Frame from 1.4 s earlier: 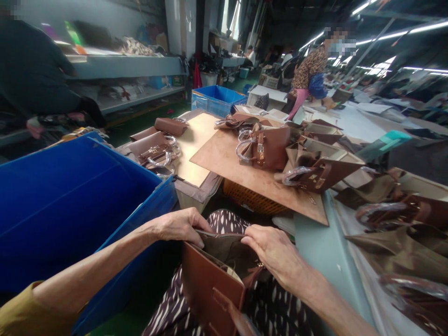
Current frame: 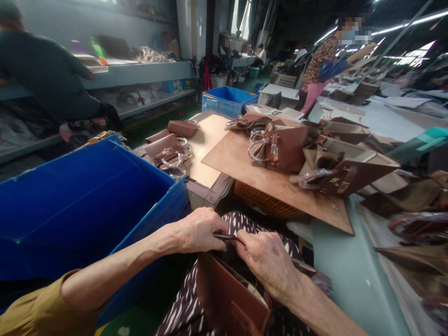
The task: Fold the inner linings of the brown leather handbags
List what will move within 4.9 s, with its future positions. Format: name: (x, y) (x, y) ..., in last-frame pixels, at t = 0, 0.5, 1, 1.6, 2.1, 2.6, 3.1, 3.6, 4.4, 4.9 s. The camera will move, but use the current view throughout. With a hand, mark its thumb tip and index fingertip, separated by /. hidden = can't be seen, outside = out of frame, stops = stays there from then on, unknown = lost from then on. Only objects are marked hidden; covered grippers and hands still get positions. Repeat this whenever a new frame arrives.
brown leather handbag: (236, 287) (235, 288) (236, 288) (235, 283) (243, 281) (241, 290) (244, 275) (269, 258) (242, 292) (246, 292)
left hand: (224, 247)/(217, 245) (226, 243)/(217, 248) (223, 242)/(217, 251) (226, 241)/(214, 248) (228, 242)/(213, 248) (231, 233)/(231, 233) (220, 214)/(222, 216) (255, 258)/(240, 201) (245, 269)/(257, 245) (256, 259)/(270, 267)
right hand: (237, 240)/(239, 247) (234, 242)/(233, 242) (236, 239)/(239, 253) (256, 240)/(262, 256) (279, 246)/(277, 259) (249, 258)/(238, 245) (239, 222)/(241, 237) (279, 214)/(285, 224) (280, 273)/(286, 283) (282, 275)/(294, 286)

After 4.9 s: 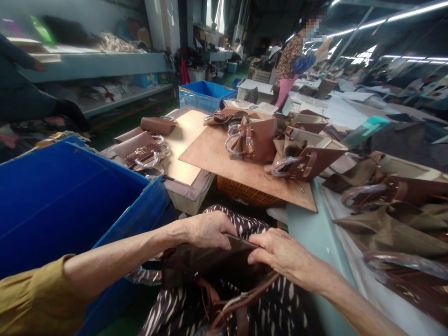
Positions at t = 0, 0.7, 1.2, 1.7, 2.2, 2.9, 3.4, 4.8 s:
left hand: (227, 248)/(241, 252) (231, 248)/(229, 255) (231, 245)/(221, 245) (230, 249)/(233, 238) (211, 246)/(218, 244) (214, 239)/(216, 245) (214, 240)/(214, 246) (199, 242)/(200, 252)
right hand: (252, 258)/(262, 266) (247, 255)/(249, 252) (241, 243)/(245, 254) (240, 243)/(233, 243) (233, 240)/(242, 250) (234, 239)/(233, 241) (229, 237)/(230, 245) (216, 239)/(231, 251)

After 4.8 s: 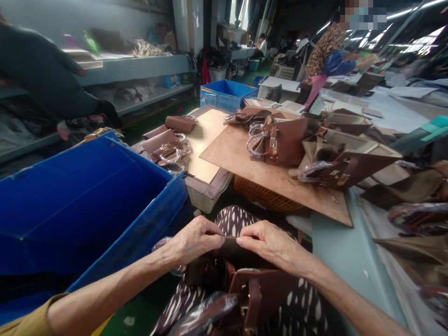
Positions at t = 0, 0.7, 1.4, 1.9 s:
left hand: (223, 241)/(223, 252) (201, 245)/(209, 240) (210, 239)/(214, 246) (221, 250)/(215, 255)
right hand: (240, 240)/(256, 255) (229, 236)/(242, 252) (225, 239)/(232, 253) (225, 242)/(230, 256)

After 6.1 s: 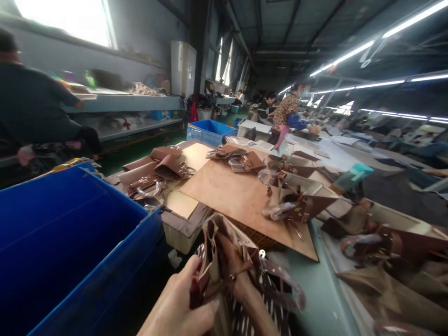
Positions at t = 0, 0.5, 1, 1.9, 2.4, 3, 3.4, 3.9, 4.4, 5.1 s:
brown leather handbag: (224, 266) (245, 296) (240, 303) (245, 303) (218, 333) (221, 333) (220, 335) outside outside outside
left hand: (221, 303)/(219, 282) outside/(221, 302) outside/(186, 279) (204, 272)/(228, 258) (192, 315)/(224, 291) (194, 319)/(222, 293) (192, 322)/(221, 299) (194, 325)/(223, 306) (194, 327)/(220, 307) (187, 324)/(217, 308)

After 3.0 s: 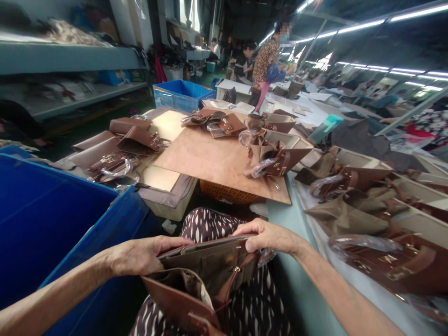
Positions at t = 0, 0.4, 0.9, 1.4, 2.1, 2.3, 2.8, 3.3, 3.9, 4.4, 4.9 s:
brown leather handbag: (203, 283) (202, 285) (202, 287) (202, 288) (196, 292) (195, 294) (191, 295) (194, 297) (196, 298) (199, 288) (206, 284)
left hand: (173, 281)/(202, 250) (172, 284)/(202, 255) (174, 287)/(204, 261) (174, 288)/(201, 262) (167, 287)/(198, 264) (169, 286)/(195, 267) (171, 284)/(191, 269) (172, 268)/(175, 274) (179, 269)/(168, 274) (183, 257)/(167, 271) (185, 257)/(169, 274)
right hand: (247, 253)/(232, 244) (240, 249)/(230, 247) (240, 249)/(231, 251) (238, 247)/(233, 252) (216, 246)/(224, 252) (200, 253)/(211, 260) (185, 255)/(200, 260) (187, 252)/(198, 257) (188, 252)/(197, 261) (219, 240)/(225, 249) (239, 243)/(233, 246)

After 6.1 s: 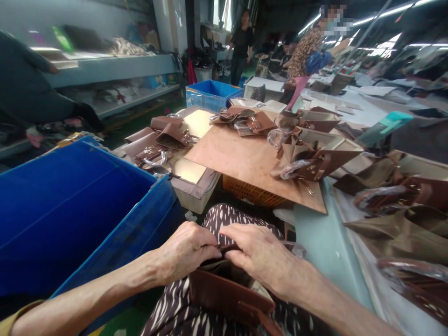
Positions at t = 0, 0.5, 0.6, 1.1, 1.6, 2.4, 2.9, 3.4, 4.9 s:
brown leather handbag: (231, 285) (230, 274) (245, 252) (245, 247) (215, 276) (222, 268) (222, 266) (222, 266) (217, 261)
left hand: (220, 250)/(211, 263) (198, 221)/(202, 225) (195, 216)/(201, 209) (236, 251)/(231, 213) (179, 251)/(194, 252) (203, 242)/(209, 242) (205, 256)/(218, 248) (208, 245)/(214, 250) (232, 234)/(234, 233)
right hand: (235, 252)/(225, 246) (230, 228)/(229, 240) (244, 207)/(246, 218) (269, 212)/(276, 220) (259, 255)/(264, 265) (250, 243)/(258, 254) (251, 242)/(260, 252) (247, 243)/(259, 253) (249, 237)/(262, 248)

